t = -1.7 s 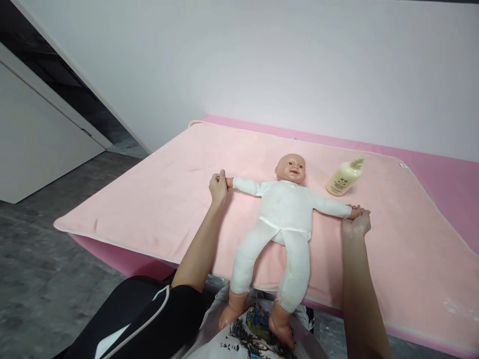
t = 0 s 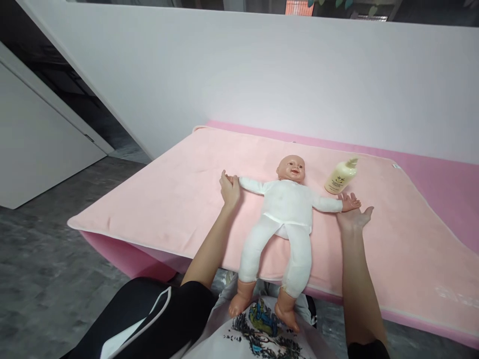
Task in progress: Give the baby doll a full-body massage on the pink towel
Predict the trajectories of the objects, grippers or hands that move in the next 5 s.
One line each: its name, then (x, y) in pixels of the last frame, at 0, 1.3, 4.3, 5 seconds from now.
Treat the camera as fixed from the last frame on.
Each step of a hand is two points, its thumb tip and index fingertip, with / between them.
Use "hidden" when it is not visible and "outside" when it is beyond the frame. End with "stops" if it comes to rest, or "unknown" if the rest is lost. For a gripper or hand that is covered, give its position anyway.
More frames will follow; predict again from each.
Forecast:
left hand: (234, 177)/(226, 171) (286, 190)/(284, 170) unknown

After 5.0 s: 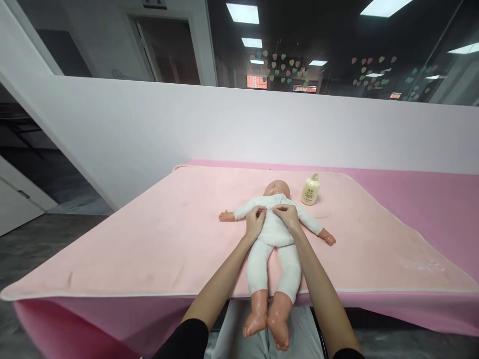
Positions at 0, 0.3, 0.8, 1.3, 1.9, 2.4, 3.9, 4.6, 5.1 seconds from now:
left hand: (264, 212)/(267, 211) (264, 211)/(267, 211) (264, 212)/(268, 212) (266, 214)/(270, 215) (265, 213)/(268, 215) (265, 212)/(268, 215) (279, 225)/(279, 227) (274, 217)/(274, 219) (274, 214)/(274, 217)
right hand: (274, 209)/(273, 209) (283, 202)/(280, 204) (283, 204)/(281, 204) (285, 226)/(283, 222) (285, 237)/(282, 228) (281, 238)/(281, 231) (284, 223)/(282, 224) (283, 216)/(286, 223) (283, 214)/(284, 213)

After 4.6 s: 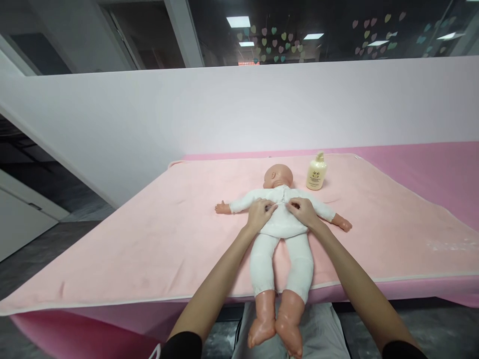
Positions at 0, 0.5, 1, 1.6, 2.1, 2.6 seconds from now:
left hand: (277, 207)/(277, 209) (276, 204)/(276, 207) (277, 199)/(279, 190) (277, 198)/(278, 198) (258, 194)/(262, 194) (258, 196)/(262, 195)
right hand: (286, 205)/(290, 212) (286, 203)/(287, 202) (287, 201)/(287, 203) (289, 198)/(287, 198) (297, 193)/(295, 196) (299, 198)/(295, 205)

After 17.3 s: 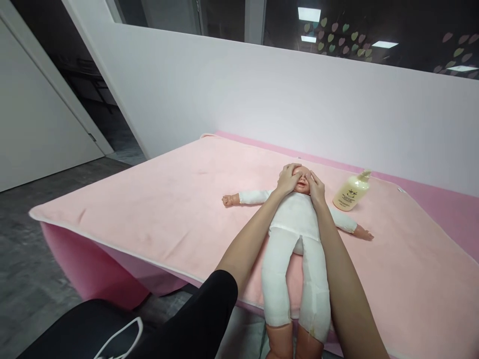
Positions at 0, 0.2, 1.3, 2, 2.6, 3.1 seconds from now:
left hand: (299, 173)/(302, 166) (294, 171)/(301, 166) (303, 182)/(299, 164) (299, 183)/(297, 166) (304, 188)/(297, 165) (300, 180)/(297, 166)
right hand: (306, 174)/(309, 170) (308, 177)/(309, 172) (306, 178)/(309, 173) (308, 181)/(309, 173) (303, 183)/(309, 173) (315, 177)/(309, 175)

